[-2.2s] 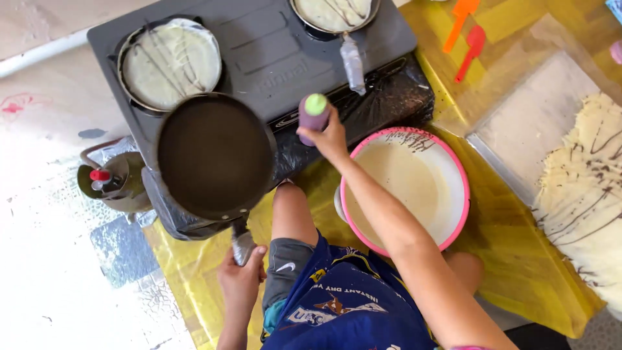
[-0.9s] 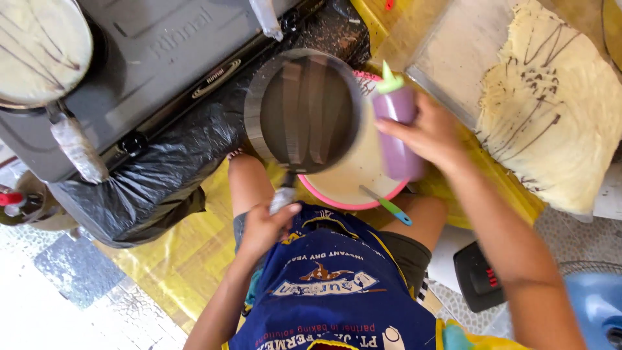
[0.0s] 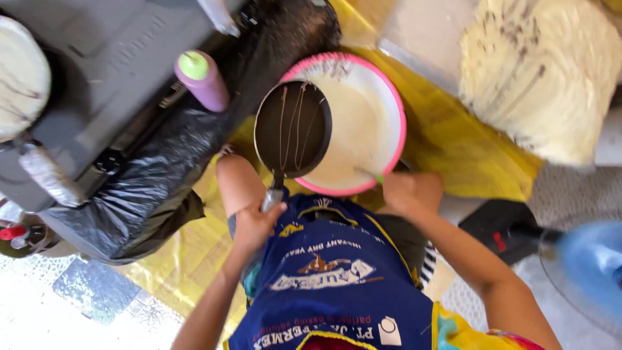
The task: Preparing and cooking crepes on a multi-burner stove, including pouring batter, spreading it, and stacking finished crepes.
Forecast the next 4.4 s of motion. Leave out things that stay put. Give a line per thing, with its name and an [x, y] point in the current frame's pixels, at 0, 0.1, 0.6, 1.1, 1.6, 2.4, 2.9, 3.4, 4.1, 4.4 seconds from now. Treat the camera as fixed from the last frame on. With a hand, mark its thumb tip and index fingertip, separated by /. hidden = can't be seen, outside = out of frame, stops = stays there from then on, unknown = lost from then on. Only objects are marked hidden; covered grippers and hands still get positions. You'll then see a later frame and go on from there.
black frying pan with wrapped handle: [293, 128] [304, 132] [324, 119] [303, 102] [313, 86] [371, 143] [379, 134] [364, 114] [342, 130] [316, 110]
ladle with green handle: [371, 176] [370, 163] [396, 156] [382, 115] [383, 118] [393, 138] [429, 117] [423, 127] [365, 178] [379, 188]
left hand: [287, 205]/[271, 226] [290, 202]/[275, 222] [296, 171]/[275, 181] [287, 160]/[281, 176] [318, 178]/[314, 184] [335, 187]/[322, 196] [345, 207]/[341, 212] [329, 184]/[320, 188] [295, 176]/[279, 183] [297, 176]/[279, 186]
right hand: [386, 183]/[389, 187] [395, 173]/[397, 177] [442, 183]/[436, 167] [432, 159]/[425, 137] [446, 165]/[433, 146] [424, 181]/[428, 162] [463, 174]/[462, 151] [447, 179]/[457, 158] [380, 199]/[381, 193] [363, 123]/[366, 110]

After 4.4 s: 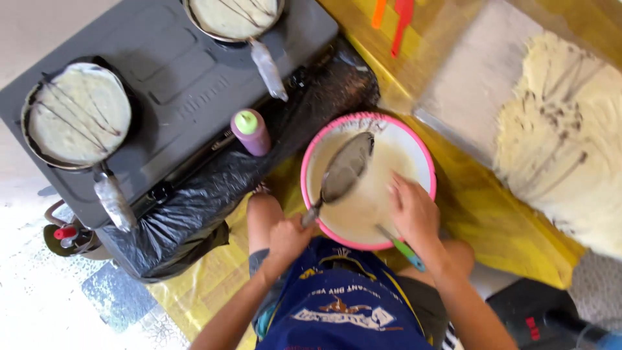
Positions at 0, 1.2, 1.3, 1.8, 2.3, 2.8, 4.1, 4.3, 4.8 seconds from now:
black frying pan with wrapped handle: [347, 167] outside outside [242, 5] stops
black frying pan with wrapped handle: [234, 12] [528, 62] [591, 63] [594, 77] [562, 65] [430, 39] [570, 14] outside [517, 7]
thin crepe with chocolate stripes: [234, 12] [514, 67] [582, 64] [564, 81] [549, 96] [549, 96] [521, 95] [544, 80] [566, 83]
left hand: [320, 226]/[302, 232] [248, 55]/[266, 72] [254, 67]/[272, 83] [327, 194]/[336, 203] [362, 238]/[353, 244] [363, 220]/[358, 208] [520, 71]/[524, 51] [548, 57]/[555, 35] [602, 55]/[602, 39]
right hand: [389, 189]/[394, 177] [527, 154]/[523, 162] [553, 157]/[560, 148] [596, 157]/[620, 123] outside [453, 129]/[459, 122] [552, 67]/[554, 67] [584, 64]/[585, 61] outside

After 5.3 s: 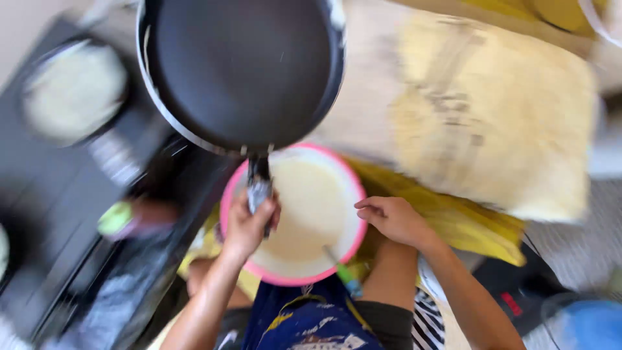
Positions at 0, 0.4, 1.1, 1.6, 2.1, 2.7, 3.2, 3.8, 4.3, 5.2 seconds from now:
black frying pan with wrapped handle: [241, 66] [39, 286] [265, 246] [251, 239] [20, 310] [258, 225] [271, 208] [252, 202] [272, 182] [308, 212]
purple squeeze bottle with green cap: [136, 219] [141, 217] [268, 234] [281, 269] [153, 218] stops
ladle with green handle: [342, 271] [342, 271] [342, 271] [342, 271] [339, 261] [335, 249] [343, 249] [305, 226] [296, 254] [328, 236]
left hand: [275, 199]/[275, 200] outside [251, 322]/[253, 335] [238, 325]/[241, 336] outside [243, 306]/[241, 323] [245, 271]/[237, 285] [229, 274]/[240, 290] [265, 265]/[276, 278] [277, 293]/[277, 304]
right hand: [360, 209]/[356, 206] [150, 248]/[155, 187] [284, 259]/[278, 222] [268, 289]/[292, 245] [153, 237]/[162, 193] [357, 256]/[364, 259] [389, 279]/[388, 257] [362, 267]/[351, 248] [354, 296]/[341, 277] [369, 280]/[373, 260]

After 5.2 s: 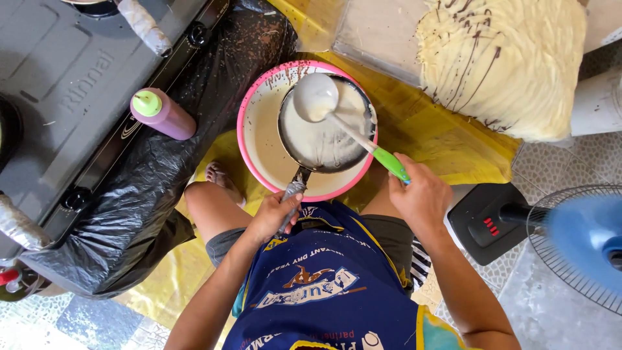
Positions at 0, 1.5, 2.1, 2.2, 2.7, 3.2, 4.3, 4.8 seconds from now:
black frying pan with wrapped handle: [328, 123] [311, 128] [174, 29] [37, 78] outside outside stops
black frying pan with wrapped handle: outside outside outside outside [297, 74] outside outside [67, 178]
ladle with green handle: [356, 135] [356, 190] stops
left hand: [301, 194]/[298, 207] [276, 195]/[273, 202] [150, 158]/[164, 164] [89, 161]/[113, 167] outside/[25, 187] [166, 229]/[206, 225] [289, 186]/[274, 161] [174, 254]/[165, 255]
right hand: [394, 174]/[399, 155] [212, 218]/[206, 211] outside outside [360, 166]/[331, 152] [500, 66]/[524, 34] [327, 97]/[324, 110] [158, 155]/[174, 112]

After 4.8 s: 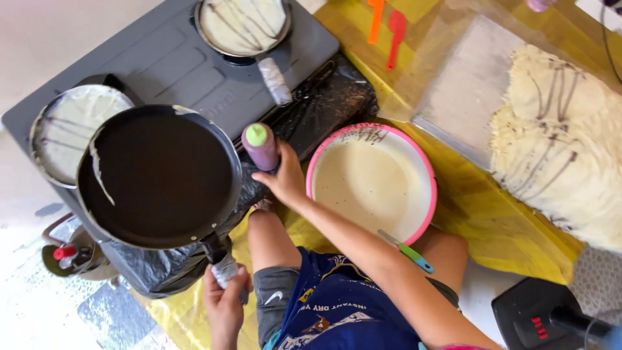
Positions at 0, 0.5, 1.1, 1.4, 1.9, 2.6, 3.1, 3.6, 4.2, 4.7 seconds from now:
black frying pan with wrapped handle: [158, 177] [282, 181] [371, 195] [326, 173] [212, 168] [385, 166] [387, 169] [367, 171] [345, 181] [360, 177]
purple squeeze bottle with green cap: [260, 147] [350, 173] [422, 201] [413, 173] [283, 131] [277, 133] stops
ladle with green handle: [406, 251] [406, 251] [406, 251] [406, 251] [406, 251] [406, 251] [406, 251] [406, 251] [398, 232] [439, 224]
left hand: [246, 268]/[238, 268] [291, 261]/[284, 276] [349, 261]/[343, 268] [316, 254]/[313, 266] [254, 272]/[247, 285] [360, 257]/[345, 257] [361, 260]/[346, 258] [346, 253]/[338, 261] [325, 248]/[314, 265] [326, 227]/[307, 231]
right hand: [253, 177]/[273, 145] [338, 197]/[348, 154] [416, 228]/[430, 200] [387, 179]/[416, 153] [279, 149]/[297, 112] [421, 138]/[419, 138] [414, 139]/[411, 138] [495, 285]/[500, 288] [412, 238]/[414, 244] [481, 248]/[480, 235]

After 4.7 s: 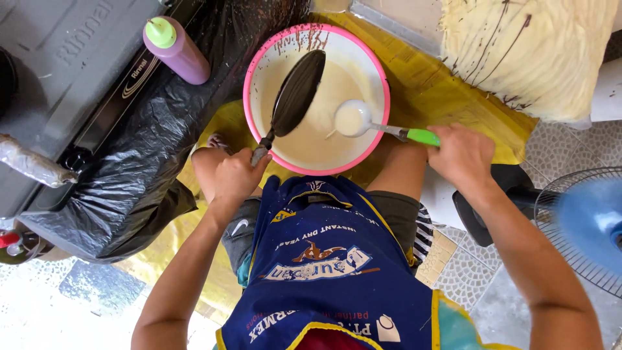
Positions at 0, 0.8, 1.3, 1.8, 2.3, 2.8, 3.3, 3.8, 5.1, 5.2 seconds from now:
black frying pan with wrapped handle: [297, 93] [287, 78] [302, 38] [349, 106] [365, 99] [366, 71] [326, 84] [319, 98] outside outside
ladle with green handle: [387, 129] [364, 69] [360, 96] [371, 116] [404, 92] [382, 121] [407, 115] [353, 154] [365, 160] [365, 160]
left hand: [270, 157]/[251, 166] [260, 148]/[270, 165] [296, 137]/[302, 149] [312, 157]/[305, 170] [328, 181]/[327, 187] [326, 166]/[323, 172] [299, 157]/[285, 158] [266, 161]/[265, 161] outside outside
right hand: [430, 147]/[428, 133] [418, 122]/[413, 98] [430, 145]/[416, 125] [416, 157]/[418, 136] [453, 151]/[450, 123] [447, 167]/[442, 147] [438, 161]/[444, 147] [371, 172]/[368, 163] outside [400, 4]/outside

